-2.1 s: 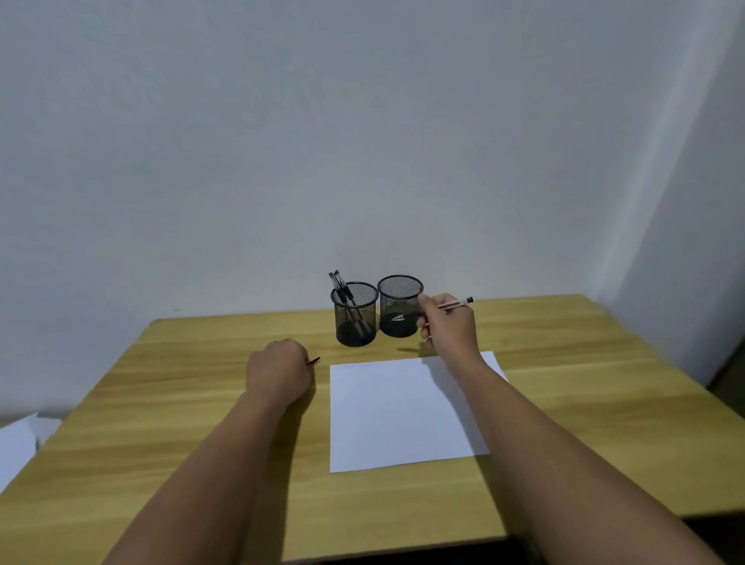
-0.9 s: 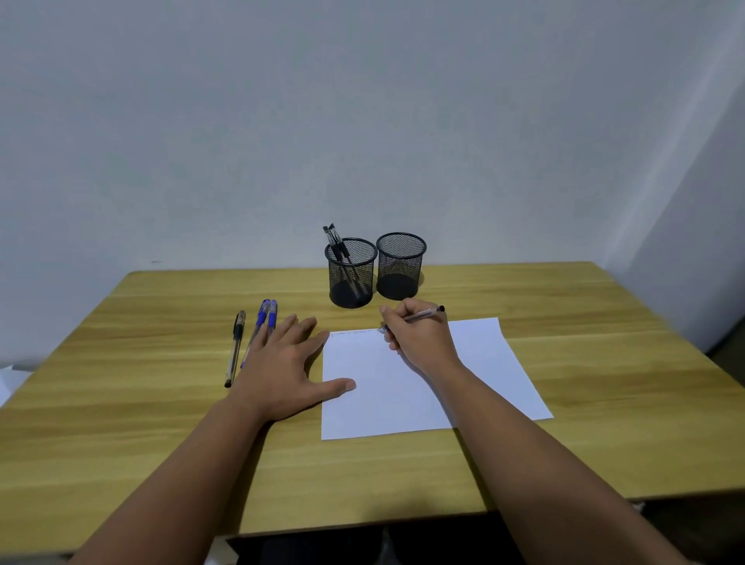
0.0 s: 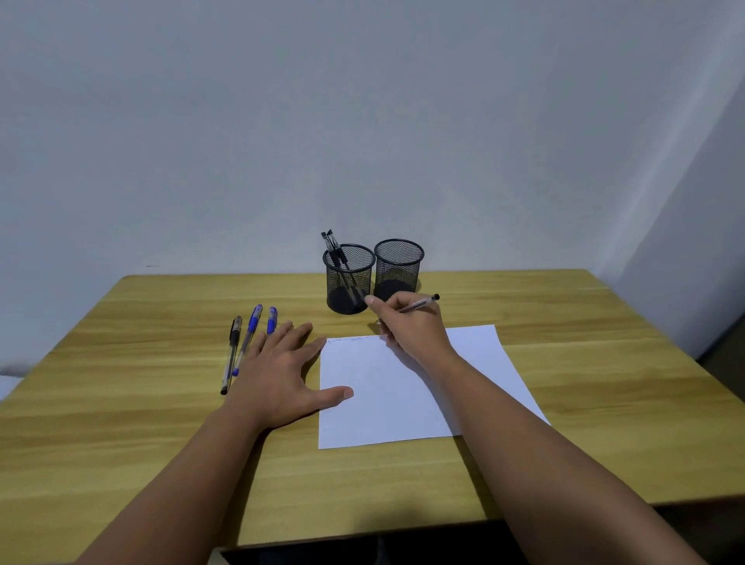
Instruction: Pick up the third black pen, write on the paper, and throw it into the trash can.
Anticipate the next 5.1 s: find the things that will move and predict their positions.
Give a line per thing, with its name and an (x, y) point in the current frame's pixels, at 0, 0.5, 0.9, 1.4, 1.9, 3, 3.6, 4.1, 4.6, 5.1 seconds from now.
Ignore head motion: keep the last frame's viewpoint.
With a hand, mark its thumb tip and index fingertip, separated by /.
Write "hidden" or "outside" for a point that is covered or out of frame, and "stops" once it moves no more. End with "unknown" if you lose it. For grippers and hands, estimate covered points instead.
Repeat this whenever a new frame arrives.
black pen: (407, 309) (402, 318) (403, 317) (406, 316) (406, 315) (410, 312) (431, 305) (446, 276) (403, 301) (388, 309)
black pen cap: hidden hidden hidden hidden hidden hidden hidden (305, 335) (308, 325) (333, 306)
left hand: (349, 388)/(327, 332) (348, 391)/(326, 334) (347, 391)/(325, 333) (348, 391)/(327, 333) (347, 390)/(326, 333) (348, 391)/(327, 333) (347, 389)/(325, 332) (296, 333)/(291, 318) (302, 325)/(302, 321) (325, 305)/(334, 306)
right hand: (373, 297)/(388, 324) (380, 320)/(391, 337) (382, 318)/(394, 335) (385, 319)/(399, 333) (388, 318)/(404, 333) (396, 318)/(409, 330) (410, 308)/(416, 320) (445, 253)/(418, 267) (404, 300)/(402, 296) (401, 314)/(393, 306)

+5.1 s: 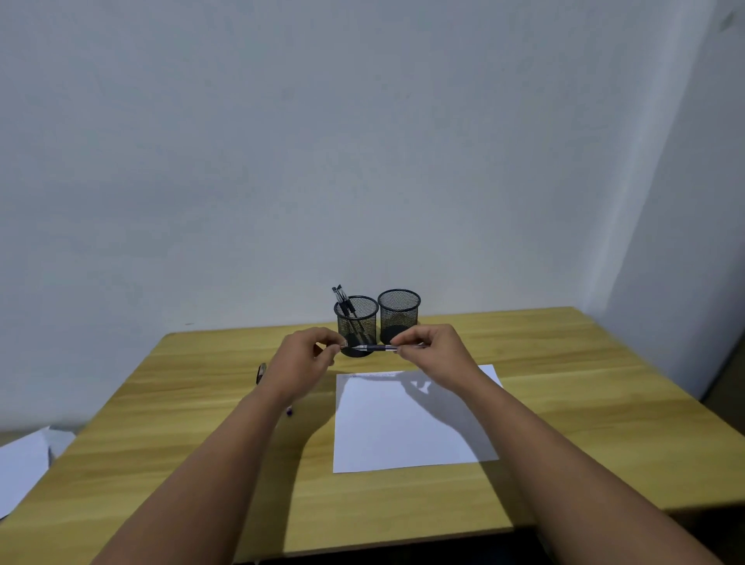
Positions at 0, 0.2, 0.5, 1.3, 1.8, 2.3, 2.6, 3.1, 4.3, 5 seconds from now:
black pen: (389, 347) (395, 342) (392, 354) (388, 286) (352, 312) stops
black pen: (260, 375) (260, 375) (260, 375) (260, 375) (260, 375) (260, 375) (260, 375) (245, 392) (334, 285) (433, 301)
black pen cap: (343, 347) (349, 342) (362, 356) (382, 258) (342, 292) hidden hidden hidden hidden hidden
black pen cap: (261, 370) (261, 370) (261, 370) (261, 370) (261, 370) (261, 370) (261, 370) (251, 375) (314, 310) (319, 365)
left hand: (336, 347)/(343, 347) (338, 347)/(345, 347) (353, 355)/(360, 358) (363, 316)/(334, 288) (370, 327)/(344, 304) (302, 330)/(296, 315) (234, 364)/(241, 352) (242, 377)/(253, 366) (312, 317)/(315, 319) (314, 364)/(314, 368)
right hand: (401, 352)/(393, 345) (405, 344)/(399, 339) (397, 358)/(394, 352) (389, 297)/(388, 291) (357, 298)/(357, 289) (330, 286)/(324, 287) (270, 365)/(272, 370) (254, 382)/(262, 373) (335, 274)/(327, 292) (437, 290)/(422, 307)

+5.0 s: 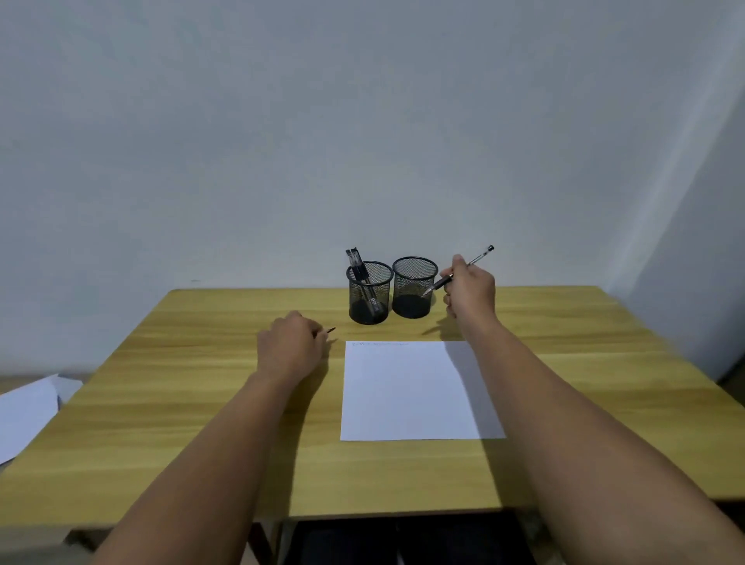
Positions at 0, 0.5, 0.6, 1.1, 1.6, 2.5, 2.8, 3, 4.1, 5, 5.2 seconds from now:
black pen: (458, 270) (459, 310) (458, 317) (446, 329) (443, 332) (444, 330) (447, 328) (449, 327) (464, 303) (410, 313) (404, 316)
black pen cap: (328, 331) hidden hidden hidden hidden hidden hidden hidden hidden (340, 301) (347, 304)
left hand: (323, 330)/(323, 334) (348, 343)/(344, 329) (372, 359)/(361, 337) (374, 382)/(358, 340) (372, 382)/(357, 344) (372, 383)/(356, 345) (372, 383)/(356, 345) (372, 382)/(356, 345) (345, 352)/(341, 330) (331, 306)/(341, 303) (337, 306)/(348, 304)
right hand: (458, 260)/(442, 278) (441, 305)/(436, 312) (427, 303)/(433, 323) (420, 325)/(431, 344) (417, 329)/(426, 348) (423, 330)/(433, 348) (426, 330)/(441, 346) (429, 327)/(444, 344) (428, 286)/(438, 309) (411, 321)/(408, 313) (405, 323)/(403, 317)

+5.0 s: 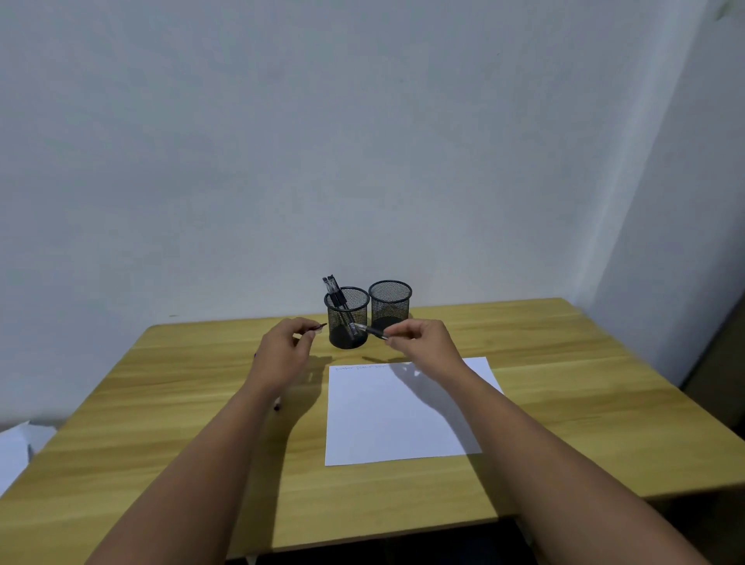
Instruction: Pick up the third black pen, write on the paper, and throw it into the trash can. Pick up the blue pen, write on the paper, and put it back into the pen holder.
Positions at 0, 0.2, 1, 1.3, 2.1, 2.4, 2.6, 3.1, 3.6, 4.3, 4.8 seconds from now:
black pen: (385, 335) (380, 339) (388, 323) (488, 316) outside hidden hidden hidden hidden hidden hidden
black pen cap: (319, 327) (326, 330) (365, 319) (474, 285) outside hidden hidden hidden hidden hidden hidden
left hand: (310, 333)/(320, 329) (315, 332)/(327, 330) (358, 316)/(362, 320) (464, 295)/(454, 282) (700, 444)/(669, 412) (702, 442)/(673, 409) (706, 444)/(674, 409) (568, 378)/(550, 354) (264, 357)/(263, 346) (252, 363)/(249, 361) (243, 366)/(243, 355)
right hand: (388, 343)/(385, 335) (382, 345)/(380, 339) (393, 334)/(391, 327) (484, 323)/(478, 315) outside outside outside (713, 400)/(707, 411) (357, 342)/(361, 352) (281, 369)/(292, 361) (288, 386)/(295, 375)

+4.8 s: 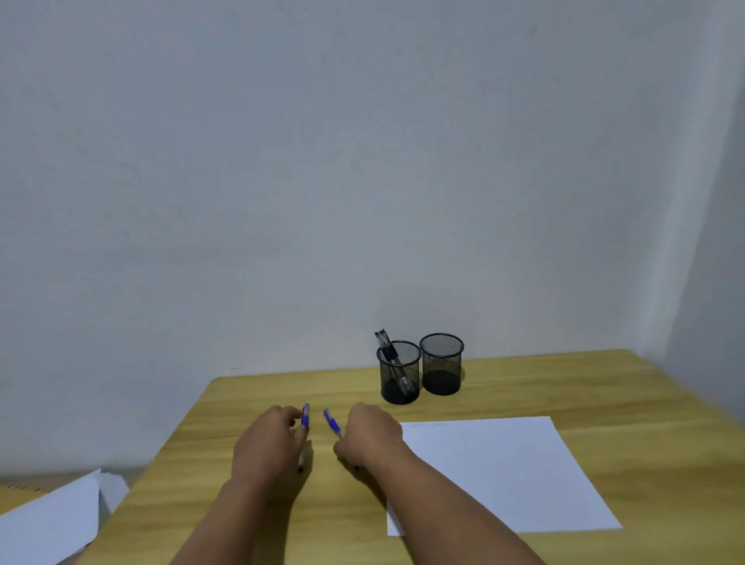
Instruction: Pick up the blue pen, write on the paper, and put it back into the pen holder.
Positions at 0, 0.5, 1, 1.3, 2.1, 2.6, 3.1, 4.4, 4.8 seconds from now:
blue pen: (342, 439) (378, 379) (504, 340) (506, 332) (501, 384) (486, 409) stops
blue pen cap: (329, 417) (352, 392) (389, 408) (348, 419) (349, 430) stops
left hand: (303, 421)/(302, 410) (350, 396)/(352, 389) (383, 408)/(375, 426) (348, 420)/(345, 417) (430, 443)/(406, 414) (429, 462)/(401, 420) (425, 473)/(401, 424) stops
right hand: (345, 443)/(352, 431) (388, 371)/(389, 377) (499, 340)/(485, 345) (503, 325)/(488, 337) (470, 372)/(476, 388) (454, 403)/(472, 426) (452, 406)/(465, 428) (460, 407)/(474, 428) (460, 410)/(474, 430)

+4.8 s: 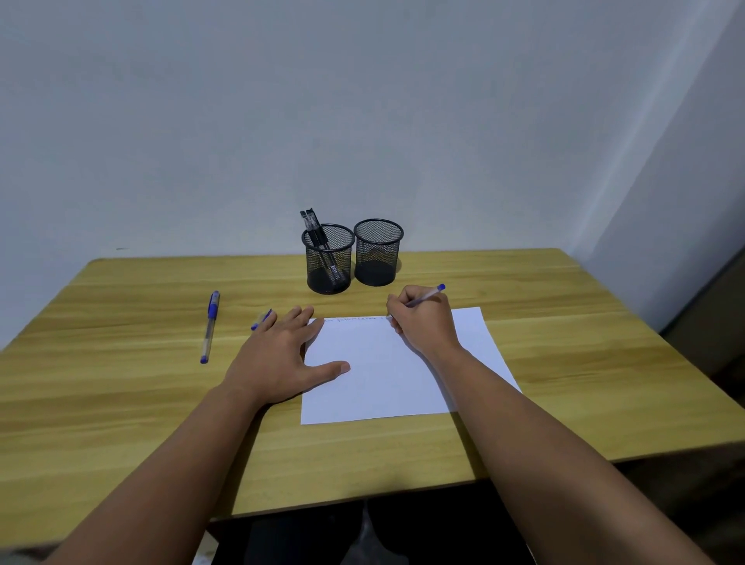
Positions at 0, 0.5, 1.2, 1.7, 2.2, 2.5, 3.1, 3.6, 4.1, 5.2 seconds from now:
blue pen: (417, 301) (418, 298) (424, 297) (420, 289) (472, 276) (449, 262) (398, 285) (377, 297) (375, 307) (418, 245)
blue pen cap: (261, 319) (261, 319) (261, 319) (261, 319) (261, 319) (264, 313) (270, 302) (307, 290) (345, 306) (402, 213)
left hand: (345, 362)/(323, 313) (344, 362)/(323, 313) (345, 362)/(324, 313) (341, 358)/(319, 308) (345, 365)/(323, 314) (305, 316)/(295, 299) (265, 304)/(267, 307) (301, 294)/(309, 292) (332, 306)/(348, 308) (373, 231)/(371, 213)
right hand: (391, 300)/(403, 320) (397, 300)/(410, 319) (403, 297)/(416, 316) (412, 294)/(423, 306) (444, 257)/(455, 282) (454, 243)/(431, 254) (402, 294)/(398, 286) (375, 301)/(375, 295) (368, 311)/(364, 307) (417, 253)/(413, 250)

